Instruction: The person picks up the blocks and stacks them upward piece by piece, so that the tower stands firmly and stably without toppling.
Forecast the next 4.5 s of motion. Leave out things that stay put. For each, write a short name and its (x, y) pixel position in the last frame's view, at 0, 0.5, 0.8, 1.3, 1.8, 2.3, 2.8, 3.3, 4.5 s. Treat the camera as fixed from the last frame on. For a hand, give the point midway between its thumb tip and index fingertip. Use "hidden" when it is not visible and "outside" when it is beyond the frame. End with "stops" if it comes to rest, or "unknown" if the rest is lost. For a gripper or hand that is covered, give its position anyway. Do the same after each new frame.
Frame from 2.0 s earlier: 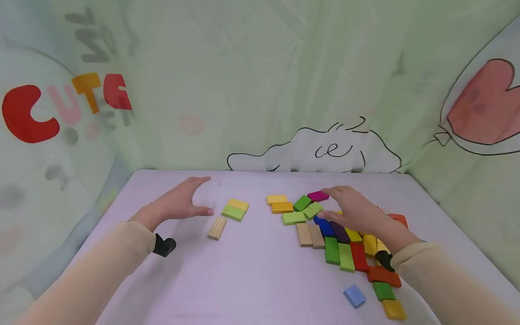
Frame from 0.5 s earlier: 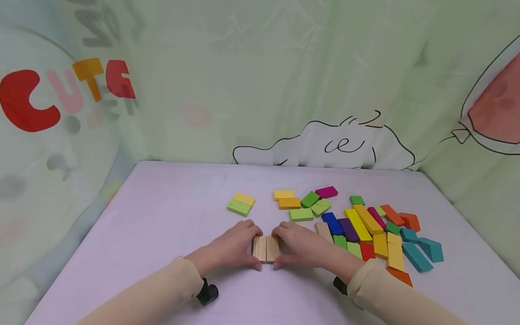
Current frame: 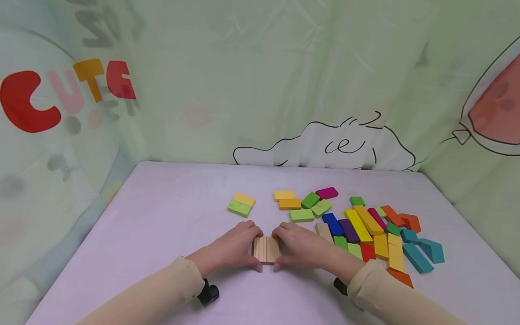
light green block: (240, 209) (240, 209) (241, 208) (239, 215) (236, 248) (248, 250) stops
light green block: (301, 216) (301, 216) (301, 216) (299, 222) (297, 235) (286, 250) stops
left hand: (275, 253) (261, 218) (252, 209) (250, 218) (251, 249) (267, 253) (269, 253) (270, 253) (261, 253)
right hand: (285, 253) (300, 241) (312, 223) (307, 229) (307, 239) (291, 253) (287, 254) (288, 255) (314, 234)

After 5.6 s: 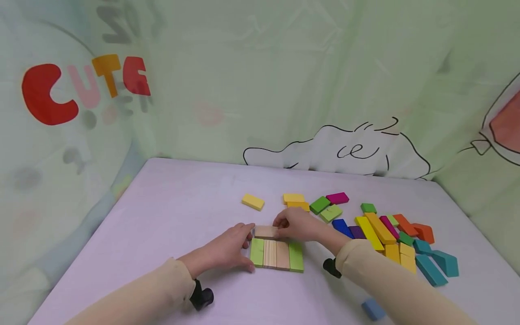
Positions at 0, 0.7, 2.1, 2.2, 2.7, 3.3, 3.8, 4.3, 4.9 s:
pale yellow block: (253, 202) (253, 202) (280, 217) (289, 226) (290, 236) stops
orange-yellow block: (298, 206) (298, 206) (298, 206) (298, 206) (298, 206) (298, 206) (298, 208) (296, 211) (294, 220)
right hand: (285, 232) (283, 234) (299, 222) (308, 228) (311, 240) (309, 239) (315, 214) (316, 215) (316, 226)

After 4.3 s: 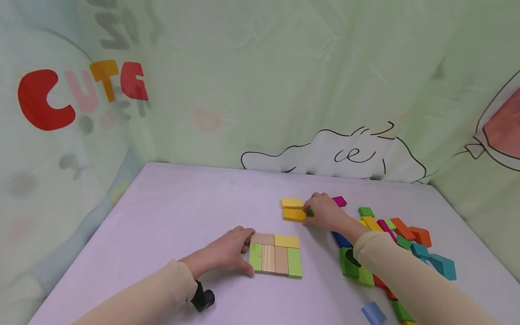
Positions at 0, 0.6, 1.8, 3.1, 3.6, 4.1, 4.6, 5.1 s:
orange-yellow block: (294, 215) (292, 224) (260, 281) stops
pale yellow block: (292, 203) (292, 203) (292, 203) (292, 203) (290, 206) (295, 215) (303, 284) (295, 284)
right hand: (314, 219) (314, 230) (287, 286) (313, 204) (310, 209) (316, 221) (326, 288) (318, 290)

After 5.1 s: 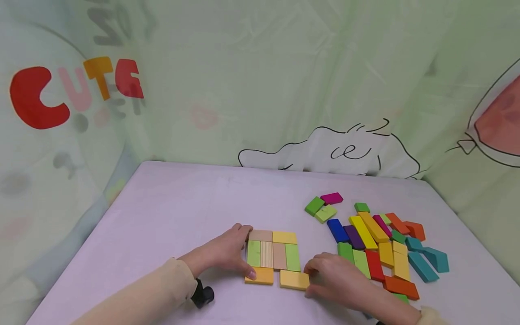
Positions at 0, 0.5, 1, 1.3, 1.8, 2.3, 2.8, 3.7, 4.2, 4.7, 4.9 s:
light green block with dark marks: (326, 213) (326, 213) (326, 213) (326, 213) (326, 213) (325, 214) (313, 226) (307, 231) (309, 226) (263, 250) (261, 251)
right hand: (316, 285) (312, 285) (312, 285) (311, 285) (321, 259) (337, 217) (329, 228) (319, 229) (319, 231) (277, 253) (274, 255)

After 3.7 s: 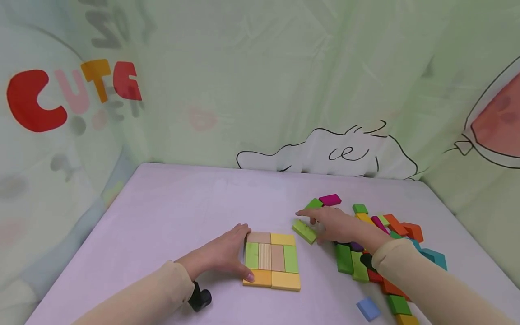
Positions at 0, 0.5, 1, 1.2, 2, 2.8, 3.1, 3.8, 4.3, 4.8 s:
light green block with dark marks: (305, 232) (307, 227) (262, 252) (259, 253) stops
green block: (314, 204) (314, 204) (314, 204) (314, 204) (314, 204) (307, 218) (306, 218) (289, 254) (284, 256) (284, 257)
right hand: (317, 230) (317, 232) (275, 255) (273, 257) (306, 215) (319, 219) (320, 220) (301, 255) (296, 258) (297, 259)

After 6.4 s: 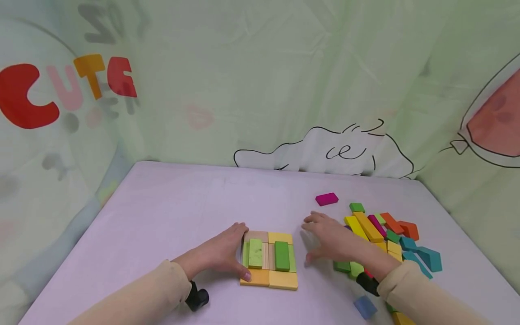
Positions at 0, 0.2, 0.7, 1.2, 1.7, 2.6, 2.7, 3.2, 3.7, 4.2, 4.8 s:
long orange-yellow block: (369, 227) (369, 227) (369, 227) (367, 225) (355, 220) (269, 240) stops
right hand: (314, 244) (330, 213) (367, 217) (389, 244) (381, 237) (295, 245) (295, 244) (296, 246) (298, 241) (298, 243) (367, 231)

